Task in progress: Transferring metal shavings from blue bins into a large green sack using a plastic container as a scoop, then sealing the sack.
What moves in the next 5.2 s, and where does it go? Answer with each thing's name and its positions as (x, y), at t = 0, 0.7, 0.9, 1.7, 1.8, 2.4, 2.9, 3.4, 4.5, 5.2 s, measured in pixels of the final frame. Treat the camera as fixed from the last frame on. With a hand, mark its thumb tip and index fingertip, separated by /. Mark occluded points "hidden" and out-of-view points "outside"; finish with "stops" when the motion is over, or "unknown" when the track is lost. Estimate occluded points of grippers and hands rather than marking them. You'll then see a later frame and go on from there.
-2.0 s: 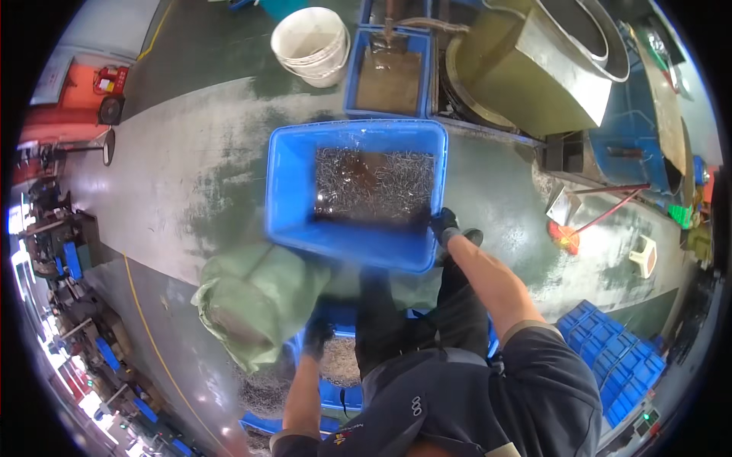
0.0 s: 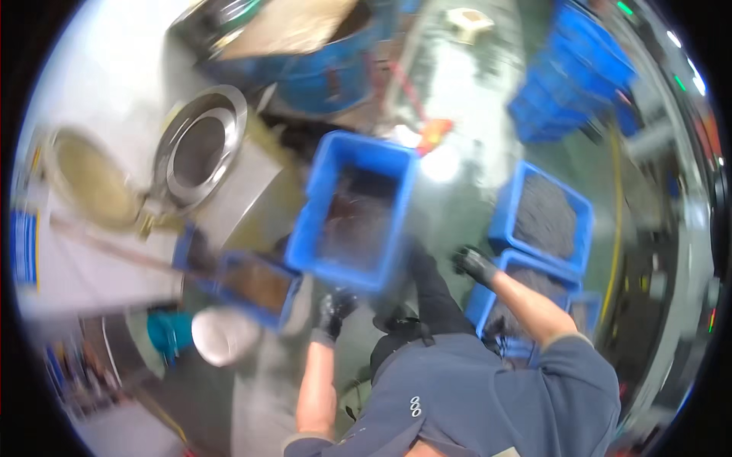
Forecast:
long clump of metal shavings: hidden (572, 356) (572, 356) (572, 356) (572, 356) (572, 356) (572, 356) (572, 352) (619, 392) outside
left hand: (334, 291)/(348, 288) (350, 322)/(360, 325) (341, 326)/(341, 329) (480, 225)/(473, 228) (507, 261)/(500, 260) (526, 310)/(521, 308) (513, 275)/(506, 275) (456, 259)/(447, 258) (507, 271)/(503, 271) (520, 306)/(517, 308)
right hand: (454, 270)/(452, 263) (510, 282)/(512, 277) (507, 281)/(506, 287) (411, 393)/(404, 388) (402, 391)/(392, 389) (407, 388)/(398, 383) (539, 373)/(552, 386) (568, 360)/(568, 359) (622, 412)/(621, 412) outside

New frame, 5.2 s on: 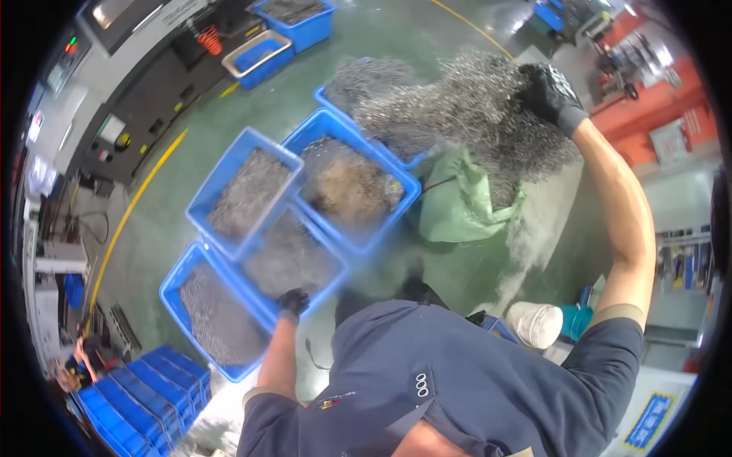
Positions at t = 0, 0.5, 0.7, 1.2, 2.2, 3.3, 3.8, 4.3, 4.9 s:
green woven sack: (469, 203) (469, 203) (451, 198) (440, 196) (459, 209) (449, 204) (440, 200) (457, 195) (473, 196)
long clump of metal shavings: (480, 114) (561, 168) (546, 166) (491, 171) (497, 177) (494, 173) (485, 180) (450, 176) (516, 179)
left hand: (297, 291)/(300, 288) (476, 204)/(457, 192) (468, 196)/(449, 196) (442, 202)/(438, 204) (436, 154)/(432, 152) (502, 198)/(497, 172) (491, 208)/(494, 183) (474, 210)/(472, 199) (507, 155)/(505, 138)
right hand: (518, 88)/(520, 71) (578, 166)/(581, 158) (549, 161)/(548, 160) (469, 187)/(465, 185) (497, 204)/(487, 186) (512, 196)/(522, 198) (504, 215)/(499, 214) (527, 233)/(519, 227) (522, 206)/(526, 196)

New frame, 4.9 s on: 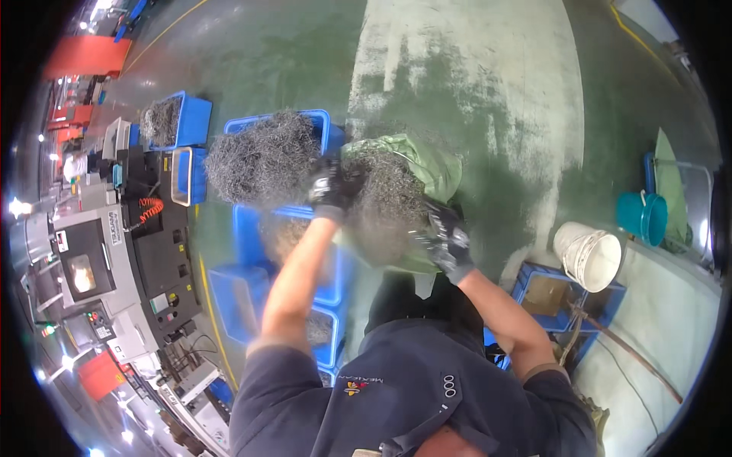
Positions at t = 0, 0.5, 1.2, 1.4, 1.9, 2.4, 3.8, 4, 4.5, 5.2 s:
green woven sack: (395, 194) (410, 207) (395, 194) (391, 213) (387, 197) (391, 222) stops
long clump of metal shavings: (383, 200) (399, 195) (411, 180) (372, 215) (368, 204) (368, 204) hidden hidden hidden hidden
round clump of metal shavings: hidden hidden hidden hidden hidden hidden (236, 360) (236, 360) (237, 348) (250, 324)
left hand: (348, 177)/(330, 153) (317, 184)/(318, 181) (309, 210)/(310, 209) (301, 217)/(308, 216) (346, 314)/(351, 312) (337, 308)/(341, 307) (410, 382)/(410, 378) (416, 376)/(419, 372) (406, 374)/(410, 369) (386, 381)/(390, 376)
right hand: (413, 236)/(418, 207) (354, 227)/(346, 213) (343, 203)/(347, 193) (328, 226)/(325, 210) (386, 219)/(383, 205) (428, 195)/(427, 191) (262, 332)/(251, 318) (258, 330)/(244, 323) (239, 318)/(234, 316) (250, 308)/(242, 308)

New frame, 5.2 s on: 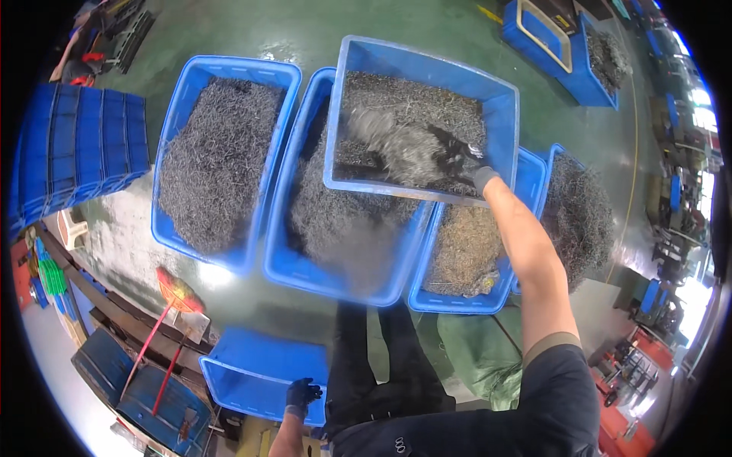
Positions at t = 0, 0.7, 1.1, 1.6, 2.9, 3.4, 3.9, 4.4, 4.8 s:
round clump of metal shavings: (406, 143) (434, 112) (434, 136) (389, 139) (458, 114) (479, 110) (452, 122) (463, 121) (454, 129)
left hand: (304, 379)/(312, 379) (303, 370)/(309, 370) (308, 366)/(313, 365) (314, 368)/(319, 368) (310, 366)/(315, 365) (292, 363)/(298, 363) (294, 371)/(300, 371) stops
right hand: (442, 161)/(437, 130) (473, 124)/(468, 103) (489, 103)/(496, 91) (456, 145)/(468, 124) (472, 131)/(487, 94) (482, 123)/(499, 85) (457, 127)/(471, 92) (468, 124)/(479, 92) (465, 124)/(475, 100)

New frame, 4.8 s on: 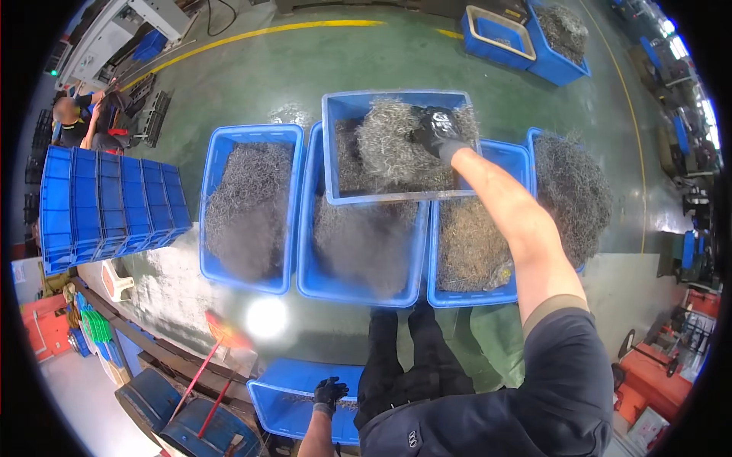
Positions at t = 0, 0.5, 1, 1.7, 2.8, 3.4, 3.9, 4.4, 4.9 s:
green woven sack: (499, 343) (499, 343) (499, 343) (499, 343) (499, 343) (499, 343) (546, 347) (570, 373) (575, 369)
round clump of metal shavings: (403, 139) (419, 135) (478, 112) (636, 186) (624, 425) (618, 411) (578, 369) (579, 374) (571, 362)
left hand: (331, 377)/(338, 377) (331, 375)/(337, 375) (333, 374)/(338, 374) (317, 353)/(322, 353) (445, 352)/(444, 350) (533, 353)/(520, 339) (525, 366)/(525, 361) (536, 358)/(525, 346) (538, 356)/(545, 346)
right hand: (415, 134)/(418, 114) (429, 126)/(437, 108) (484, 103)/(492, 79) (630, 168)/(641, 128) (627, 425)/(638, 416) (619, 414)/(630, 403) (576, 373)/(582, 360) (582, 369)/(595, 349) (550, 365)/(549, 352)

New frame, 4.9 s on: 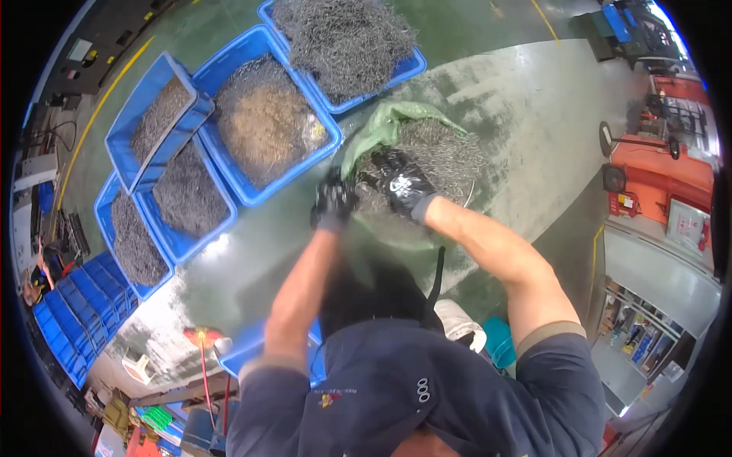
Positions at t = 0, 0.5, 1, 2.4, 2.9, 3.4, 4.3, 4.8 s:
green woven sack: (406, 174) (426, 168) (440, 177) (492, 184) (485, 195) (427, 178) (422, 156) (429, 152)
round clump of metal shavings: (423, 169) (428, 157) (440, 172) (422, 147) (443, 158) (434, 169) (415, 159) (418, 159)
left hand: (355, 189)/(356, 171) (357, 164)/(349, 162) (448, 184)/(461, 149) (436, 220)/(443, 200) (457, 186)/(454, 166) (381, 107)/(377, 111) (384, 131)/(380, 131) (345, 142)/(349, 136)
right hand: (388, 190)/(364, 175) (417, 193)/(423, 159) (434, 222)/(442, 213) (443, 236)/(439, 225) (455, 229)/(456, 225) (403, 185)/(420, 162) (406, 157)/(419, 137) (470, 164)/(469, 155)

